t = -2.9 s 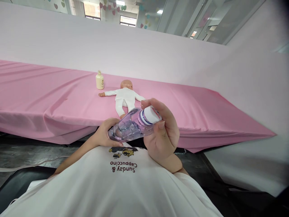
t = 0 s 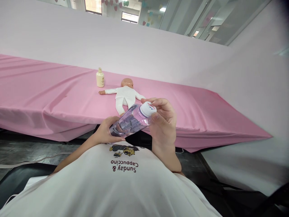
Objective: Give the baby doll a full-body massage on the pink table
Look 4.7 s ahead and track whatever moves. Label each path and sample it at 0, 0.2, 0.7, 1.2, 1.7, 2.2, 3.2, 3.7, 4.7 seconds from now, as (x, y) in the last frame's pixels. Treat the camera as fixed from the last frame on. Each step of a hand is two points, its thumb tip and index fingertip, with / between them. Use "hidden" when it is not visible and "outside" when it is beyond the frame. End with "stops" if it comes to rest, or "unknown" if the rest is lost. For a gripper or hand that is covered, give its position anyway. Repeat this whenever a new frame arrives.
clear plastic water bottle: (131, 121) (130, 121) (131, 120) (130, 118) (130, 118) (129, 117) (127, 115) (127, 119) (128, 119)
white bottle cap: (149, 108) (148, 108) (148, 108) (146, 106) (145, 106) (144, 106) (142, 103) (139, 104) (142, 108)
left hand: (125, 140)/(122, 123) (125, 140)/(122, 123) (126, 138)/(121, 123) (126, 135)/(120, 122) (126, 134)/(120, 121) (125, 133)/(119, 120) (123, 128)/(116, 117) (125, 134)/(120, 124) (126, 133)/(120, 123)
right hand: (151, 113)/(151, 106) (151, 113)/(153, 107) (149, 111)/(159, 110) (148, 109)/(157, 109) (147, 110)/(157, 108) (146, 109)/(157, 108) (155, 105)/(159, 96) (141, 110)/(145, 95) (138, 111)/(143, 99)

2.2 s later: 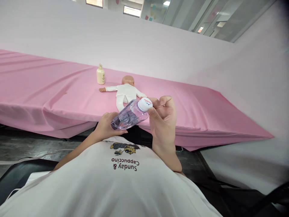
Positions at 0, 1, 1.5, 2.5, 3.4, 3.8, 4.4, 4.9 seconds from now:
clear plastic water bottle: (130, 115) (128, 113) (127, 116) (129, 117) (131, 121) stops
white bottle cap: (145, 104) (144, 101) (140, 102) (143, 106) (145, 109) stops
left hand: (125, 131)/(119, 118) (124, 126)/(116, 114) (126, 132)/(121, 122) (126, 131)/(121, 120) (127, 137)/(125, 124) (127, 138)/(126, 126) (128, 134)/(122, 126) (128, 137)/(123, 129)
right hand: (148, 107)/(159, 106) (157, 103)/(162, 93) (142, 108)/(147, 92) (139, 109)/(145, 97) (142, 113)/(143, 99) (143, 116)/(143, 99) (139, 113)/(145, 100) (142, 116)/(145, 100)

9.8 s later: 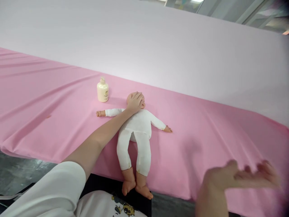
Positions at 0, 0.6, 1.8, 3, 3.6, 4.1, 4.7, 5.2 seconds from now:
left hand: (142, 100)/(144, 97) (134, 98)/(135, 92) (138, 99)/(140, 94) (139, 99)/(137, 91) (138, 99)/(137, 91) (138, 99)/(136, 92) (138, 98)/(137, 92) (135, 97)/(137, 92)
right hand: (227, 158)/(263, 160) (134, 99)/(137, 92) (143, 99)/(141, 94) (143, 99)/(146, 93) (143, 99)/(147, 93) (143, 99)/(146, 93) (143, 99)/(144, 94) (146, 98)/(146, 94)

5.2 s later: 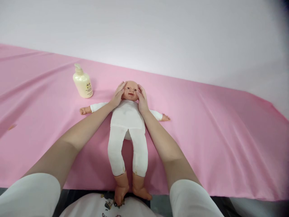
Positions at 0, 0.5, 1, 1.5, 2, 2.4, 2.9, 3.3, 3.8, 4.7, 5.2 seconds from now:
right hand: (137, 90)/(137, 84) (138, 90)/(138, 85) (138, 90)/(137, 84) (137, 90)/(137, 84) (137, 90)/(137, 84) (139, 91)/(138, 85) (133, 93)/(137, 84) (137, 91)/(137, 84) (141, 90)/(138, 85) (139, 91)/(139, 83) (130, 98)/(139, 84)

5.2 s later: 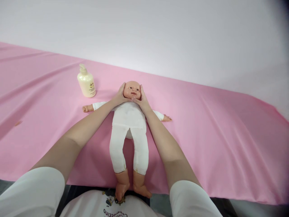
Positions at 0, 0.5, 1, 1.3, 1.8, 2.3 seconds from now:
left hand: (133, 101)/(125, 81) (133, 101)/(124, 81) (129, 98)/(124, 82) (125, 95)/(125, 82) (127, 92)/(125, 82) (132, 93)/(126, 81)

